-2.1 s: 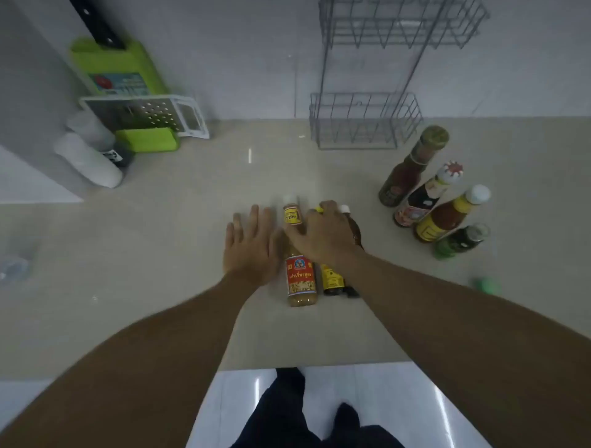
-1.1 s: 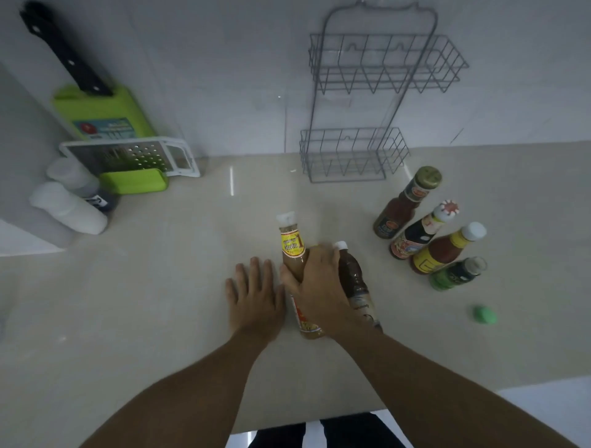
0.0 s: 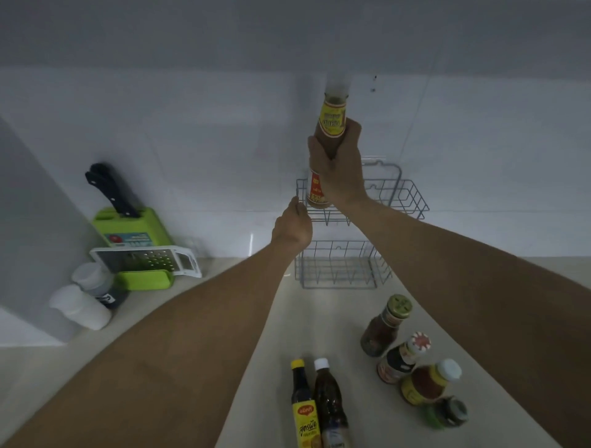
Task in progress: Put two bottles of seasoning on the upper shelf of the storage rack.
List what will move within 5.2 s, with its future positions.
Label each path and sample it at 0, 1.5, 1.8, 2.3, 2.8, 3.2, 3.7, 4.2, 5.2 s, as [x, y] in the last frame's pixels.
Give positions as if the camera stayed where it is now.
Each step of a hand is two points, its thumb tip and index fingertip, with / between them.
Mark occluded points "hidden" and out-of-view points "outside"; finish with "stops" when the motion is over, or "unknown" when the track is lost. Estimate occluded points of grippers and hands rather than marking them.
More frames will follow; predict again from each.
tall brown sauce bottle with red and yellow labels: [327, 148] [313, 169] stops
dark Maggi bottle with yellow cap: [304, 408] [304, 408] [304, 408] [307, 427] [308, 344] [348, 190] [337, 176] [338, 180] [335, 184]
dark plastic bottle with white cap: [331, 408] [331, 408] [331, 408] [331, 408] [331, 408] [331, 408] [331, 408] [331, 408] [305, 430]
left hand: [298, 203]/[295, 198] [284, 322]/[272, 301] [286, 373]/[274, 345] [289, 388]/[274, 353] [281, 325]/[273, 304] [308, 215]/[294, 197] [308, 206]/[304, 192] [308, 206]/[301, 189] [282, 391]/[272, 356]
right hand: [311, 143]/[331, 129] [293, 328]/[302, 331] [293, 375]/[312, 368] [291, 383]/[312, 370] [303, 317]/[314, 322] [348, 167]/[357, 167] [337, 152]/[343, 153] [337, 169]/[341, 173] [282, 389]/[307, 383]

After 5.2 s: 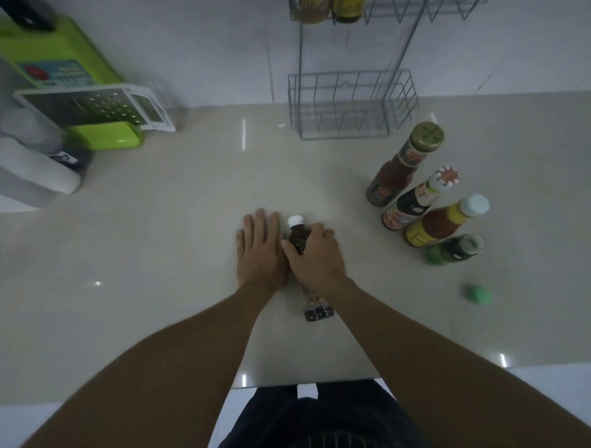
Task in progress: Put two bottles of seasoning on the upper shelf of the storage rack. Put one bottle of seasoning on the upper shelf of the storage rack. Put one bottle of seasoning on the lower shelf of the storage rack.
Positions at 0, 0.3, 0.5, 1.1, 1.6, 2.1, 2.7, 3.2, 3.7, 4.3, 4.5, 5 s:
dark plastic bottle with white cap: [307, 270] [306, 272] [311, 268] outside outside outside outside outside outside stops
left hand: [282, 243]/[270, 213] [287, 248]/[270, 215] [286, 242]/[270, 214] [303, 44]/[270, 15] outside outside outside outside outside [332, 71]/[296, 30] [379, 152]/[373, 112] [411, 170]/[401, 153]
right hand: [282, 240]/[308, 235] [283, 243]/[309, 240] [290, 236]/[313, 230] outside outside outside outside outside outside outside [402, 123]/[408, 108] [399, 123]/[403, 124]

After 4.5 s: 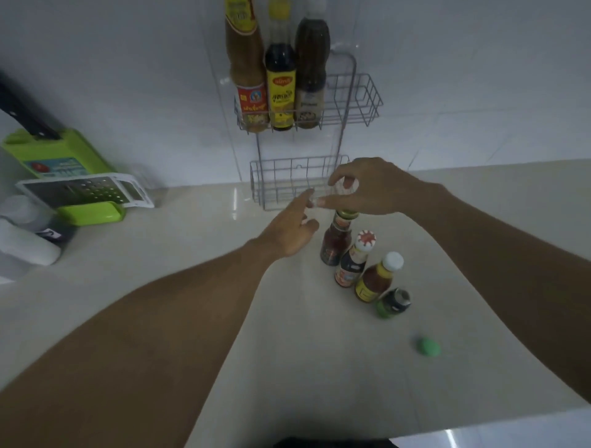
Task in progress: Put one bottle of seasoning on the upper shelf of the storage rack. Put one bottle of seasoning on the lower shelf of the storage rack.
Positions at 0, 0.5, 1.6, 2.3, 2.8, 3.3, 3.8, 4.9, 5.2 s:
red sauce bottle with gold cap: [337, 236] [330, 227] [284, 206] [279, 206] [275, 155] [266, 170] [264, 173] stops
dark sauce bottle with red and white cap: [353, 261] [353, 261] [353, 261] [353, 261] [353, 261] [353, 261] [353, 261] [347, 257] [330, 225]
left hand: [317, 221]/[312, 190] [343, 234]/[336, 221] [294, 210]/[289, 211] [285, 202]/[281, 199] [279, 190]/[257, 187] [277, 205]/[266, 185] [278, 203]/[263, 185] [357, 278]/[352, 262] [348, 240]/[334, 228]
right hand: [319, 200]/[330, 188] [322, 200]/[327, 200] [264, 159]/[293, 174] [262, 191]/[276, 194] [264, 153]/[273, 138] [254, 157]/[266, 147] [249, 159]/[259, 150] [335, 222]/[348, 232] [324, 170]/[343, 184]

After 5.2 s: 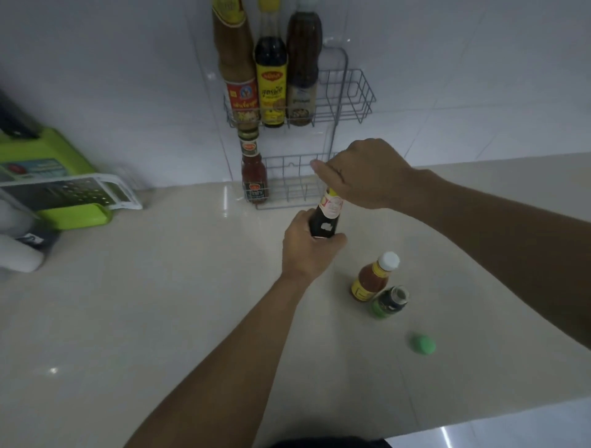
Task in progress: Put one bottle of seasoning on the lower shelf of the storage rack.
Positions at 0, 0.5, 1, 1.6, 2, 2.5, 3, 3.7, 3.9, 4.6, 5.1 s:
dark sauce bottle with red and white cap: [324, 222] [302, 208] [299, 217] [296, 211] [298, 166] [279, 160] [276, 168] stops
chili sauce bottle with yellow label and white cap: [372, 278] [372, 278] [372, 278] [372, 278] [372, 278] [372, 278] [372, 278] [372, 278] [372, 278] [358, 265] [324, 230]
left hand: [343, 237]/[328, 225] [317, 222]/[309, 217] [313, 232]/[303, 232] [314, 222]/[304, 216] [320, 202]/[284, 182] [282, 203]/[251, 179] [280, 208]/[251, 181] [322, 254]/[316, 223] [351, 291]/[353, 255] [363, 286]/[358, 269] [344, 244]/[331, 240]
right hand: [317, 166]/[336, 180] [305, 154]/[309, 143] [288, 167]/[316, 182] [275, 189]/[288, 194] [286, 177]/[293, 163] [272, 167]/[279, 157] [265, 171]/[273, 162] [303, 180]/[312, 159] [336, 201]/[341, 202] [348, 214]/[354, 244] [324, 172]/[345, 188]

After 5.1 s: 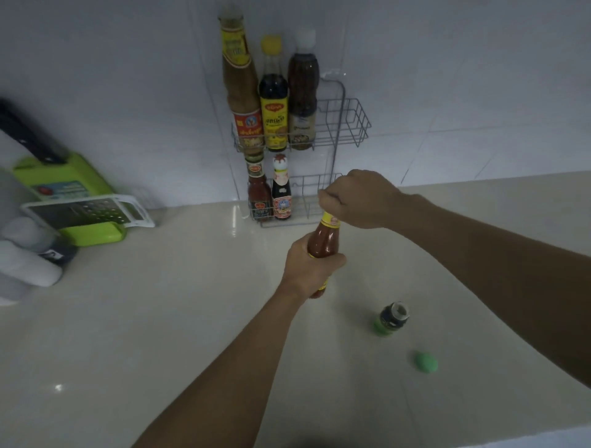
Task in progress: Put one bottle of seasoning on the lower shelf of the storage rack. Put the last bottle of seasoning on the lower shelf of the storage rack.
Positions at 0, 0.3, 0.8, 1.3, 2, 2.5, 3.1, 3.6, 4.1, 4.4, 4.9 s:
chili sauce bottle with yellow label and white cap: [323, 247] [316, 246] [310, 243] [311, 244] [312, 206] [307, 177] [300, 188] stops
small green sauce bottle with black neck label: [391, 319] [391, 319] [391, 319] [391, 319] [391, 319] [391, 319] [391, 319] [391, 319] [386, 316] [388, 322] [375, 300]
green bottle cap: [427, 362] [427, 362] [427, 362] [427, 362] [427, 362] [427, 362] [427, 362] [427, 362] [427, 362] [420, 335] [406, 286]
left hand: [342, 260]/[330, 256] [334, 261]/[329, 254] [329, 256]/[323, 250] [330, 256]/[317, 255] [330, 224]/[309, 205] [289, 202]/[257, 193] [285, 211]/[260, 201] [306, 236]/[280, 206] [394, 344]/[394, 296] [396, 331]/[398, 311] [390, 313]/[382, 303]
right hand: [322, 192]/[343, 206] [301, 191]/[335, 208] [303, 183]/[327, 203] [310, 190]/[318, 196] [304, 205]/[306, 199] [303, 180]/[308, 172] [293, 186]/[300, 182] [305, 182]/[321, 162] [401, 273]/[401, 262] [409, 357]/[422, 344] [405, 293]/[404, 284]

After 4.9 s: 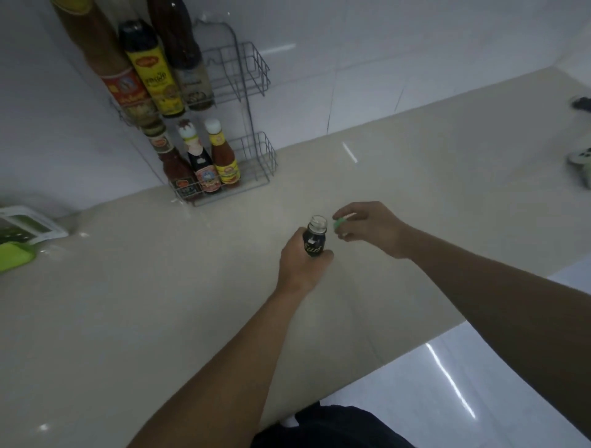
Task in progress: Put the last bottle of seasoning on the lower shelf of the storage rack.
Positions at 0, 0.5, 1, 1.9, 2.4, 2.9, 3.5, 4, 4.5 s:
small green sauce bottle with black neck label: [313, 246] [278, 225] [268, 215] [262, 212] [262, 210] [266, 214] [253, 182] [243, 144] [242, 158]
green bottle cap: [338, 224] [277, 192] [262, 182] [264, 190] hidden hidden [255, 156] [242, 128] [240, 140]
left hand: [329, 254]/[320, 247] [290, 230]/[280, 227] [289, 225]/[281, 221] [273, 220]/[266, 216] [276, 219]/[270, 216] [278, 220]/[272, 218] [275, 202]/[253, 179] [215, 184]/[174, 174] [214, 195]/[174, 177]
right hand: [339, 232]/[336, 224] [281, 204]/[272, 193] [263, 195]/[255, 184] [244, 174]/[274, 193] [246, 171]/[268, 182] [253, 177]/[273, 191] [242, 171]/[249, 167] [235, 142]/[241, 133] [231, 155]/[241, 142]

